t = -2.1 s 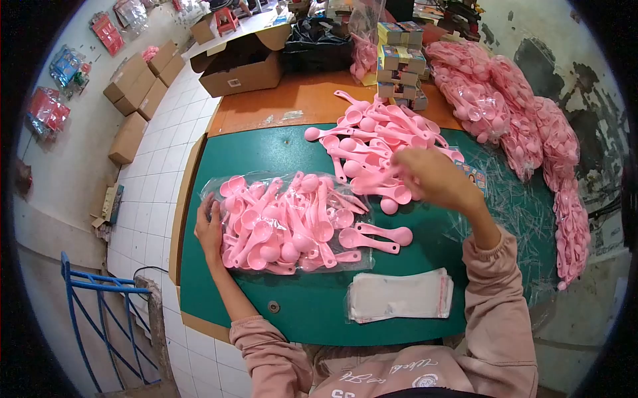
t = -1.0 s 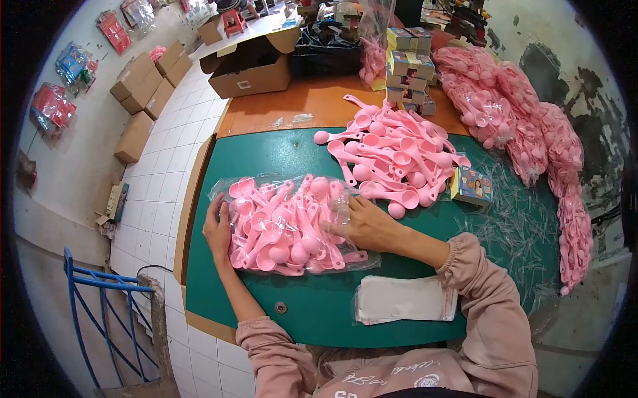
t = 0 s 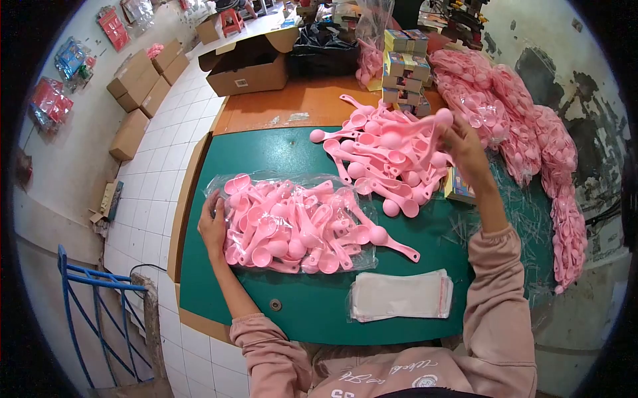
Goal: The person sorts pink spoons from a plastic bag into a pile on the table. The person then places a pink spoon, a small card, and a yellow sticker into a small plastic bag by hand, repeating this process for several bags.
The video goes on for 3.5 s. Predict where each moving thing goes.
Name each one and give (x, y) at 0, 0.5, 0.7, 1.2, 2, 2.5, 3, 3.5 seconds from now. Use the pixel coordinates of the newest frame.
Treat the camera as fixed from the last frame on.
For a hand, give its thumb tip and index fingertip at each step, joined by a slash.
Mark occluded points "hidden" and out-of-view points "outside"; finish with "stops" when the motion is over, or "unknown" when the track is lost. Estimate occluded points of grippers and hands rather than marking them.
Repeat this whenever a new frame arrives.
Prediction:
right hand: (437, 129)/(432, 118) (392, 246)/(374, 221) (412, 189)/(401, 158) (379, 242)/(374, 224) (339, 218)/(339, 195) (333, 211)/(333, 199) (396, 219)/(392, 200) (360, 231)/(360, 217)

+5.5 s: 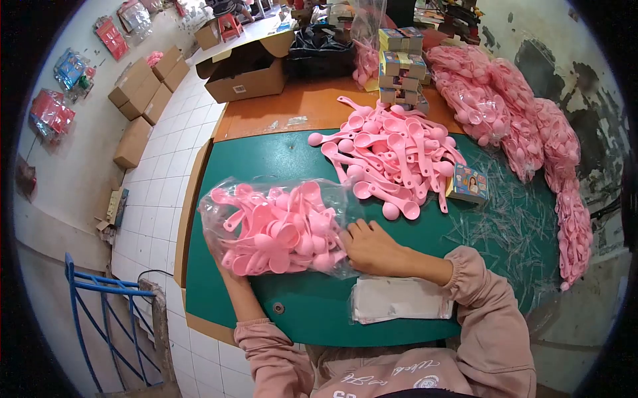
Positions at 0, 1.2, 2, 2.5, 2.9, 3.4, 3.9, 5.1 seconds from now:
large clear plastic bag of pink spoons: (276, 227) (289, 227) (291, 227) (289, 232) (290, 238) (289, 237) (289, 236) (270, 244)
left hand: (226, 215)/(221, 203) (229, 210)/(215, 184) (231, 210)/(219, 184) (229, 216)/(225, 191) (231, 219)/(231, 197) (229, 217)/(230, 196) (231, 217)/(231, 197) (206, 214)/(203, 192)
right hand: (352, 256)/(350, 240) (359, 235)/(343, 228) (419, 161)/(402, 145) (346, 245)/(335, 239) (383, 182)/(377, 158) (362, 231)/(351, 208) (368, 235)/(343, 228) (327, 248)/(320, 225)

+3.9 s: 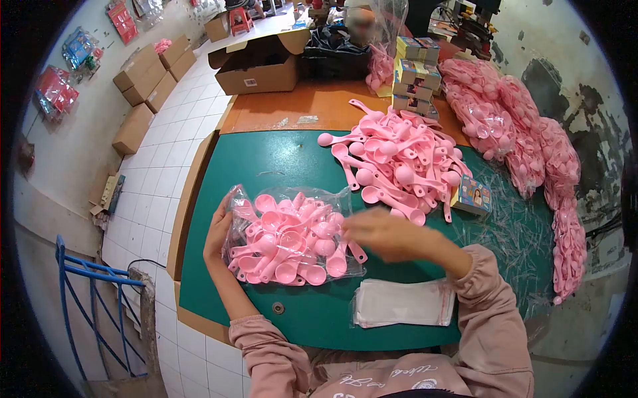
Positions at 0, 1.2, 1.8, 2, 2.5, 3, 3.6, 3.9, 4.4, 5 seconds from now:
large clear plastic bag of pink spoons: (292, 236) (275, 243) (274, 243) (273, 244) (274, 244) (274, 244) (276, 244) (275, 244) hidden hidden
left hand: (233, 212)/(235, 191) (211, 206)/(209, 183) (211, 208)/(211, 193) (211, 208)/(211, 194) (213, 206)/(213, 192) (213, 205)/(215, 192) stops
right hand: (375, 239)/(352, 231) (333, 250)/(327, 226) (421, 214)/(400, 209) (416, 184)/(400, 169) (357, 263)/(347, 260) (361, 222)/(356, 205) (403, 186)/(393, 168) (376, 218)/(369, 197) (335, 268)/(333, 258) (409, 166)/(395, 156)

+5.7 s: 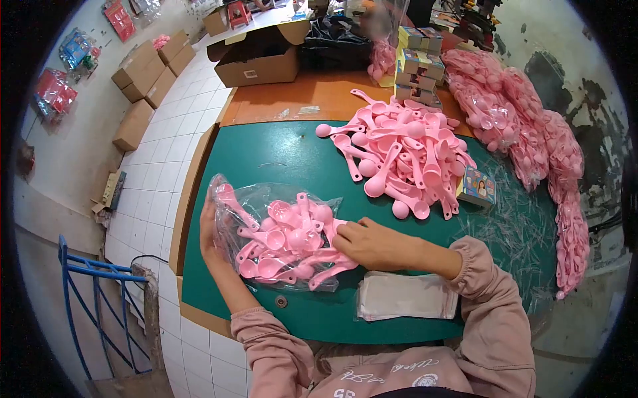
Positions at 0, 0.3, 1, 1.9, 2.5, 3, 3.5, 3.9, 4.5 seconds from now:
right hand: (358, 253)/(344, 244) (381, 231)/(368, 221) (368, 230)/(370, 212) (328, 237)/(336, 219) (385, 158)/(389, 132) (308, 232)/(300, 207) (366, 228)/(346, 210) (409, 140)/(407, 113) (391, 183)/(388, 172)

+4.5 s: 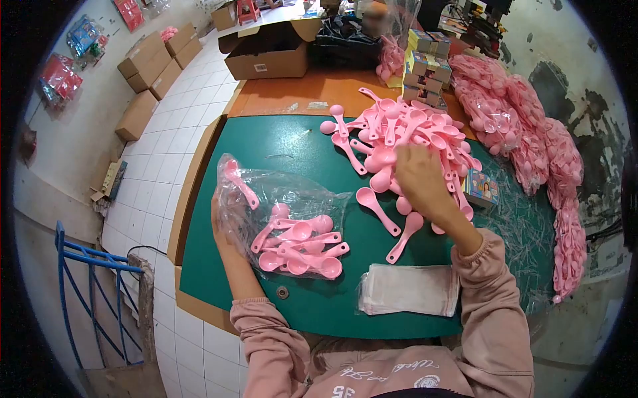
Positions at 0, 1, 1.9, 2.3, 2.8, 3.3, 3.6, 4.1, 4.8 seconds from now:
large clear plastic bag of pink spoons: (280, 219) (279, 216) (279, 218) (276, 219) (276, 220) (277, 221) (276, 221) (278, 221) (261, 222)
left hand: (225, 175)/(232, 168) (225, 179)/(235, 176) (224, 179)/(234, 177) (220, 181)/(231, 180) (220, 180)/(231, 180) (223, 182)/(230, 181) (232, 184)/(237, 182) (226, 184)/(229, 180) (192, 192)/(207, 180)
right hand: (397, 178)/(394, 167) (321, 261)/(309, 240) (405, 170)/(406, 162) (315, 264)/(312, 248) (323, 255)/(319, 241) (312, 273)/(296, 248) (323, 258)/(306, 244) (322, 261)/(292, 243) (338, 255)/(321, 233)

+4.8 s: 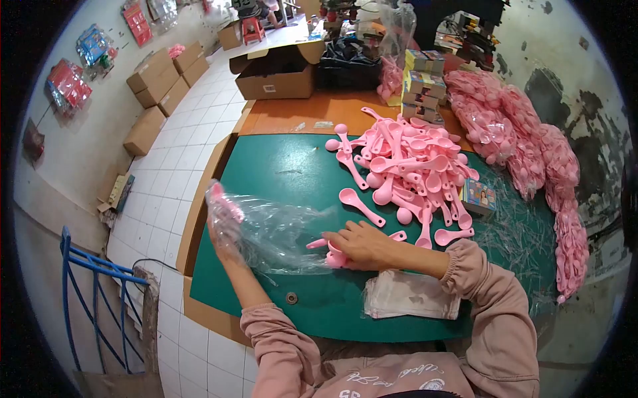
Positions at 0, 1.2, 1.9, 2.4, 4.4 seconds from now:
large clear plastic bag of pink spoons: (271, 233) (276, 230) (285, 233) (358, 233) (579, 228)
left hand: (206, 203)/(220, 193) (215, 209)/(220, 200) (216, 208)/(229, 195) (272, 187)/(285, 172) (477, 333)/(496, 306)
right hand: (344, 262)/(328, 242) (385, 188)/(364, 185) (411, 240)/(399, 227) (428, 264)/(412, 255) (570, 233)/(579, 227)

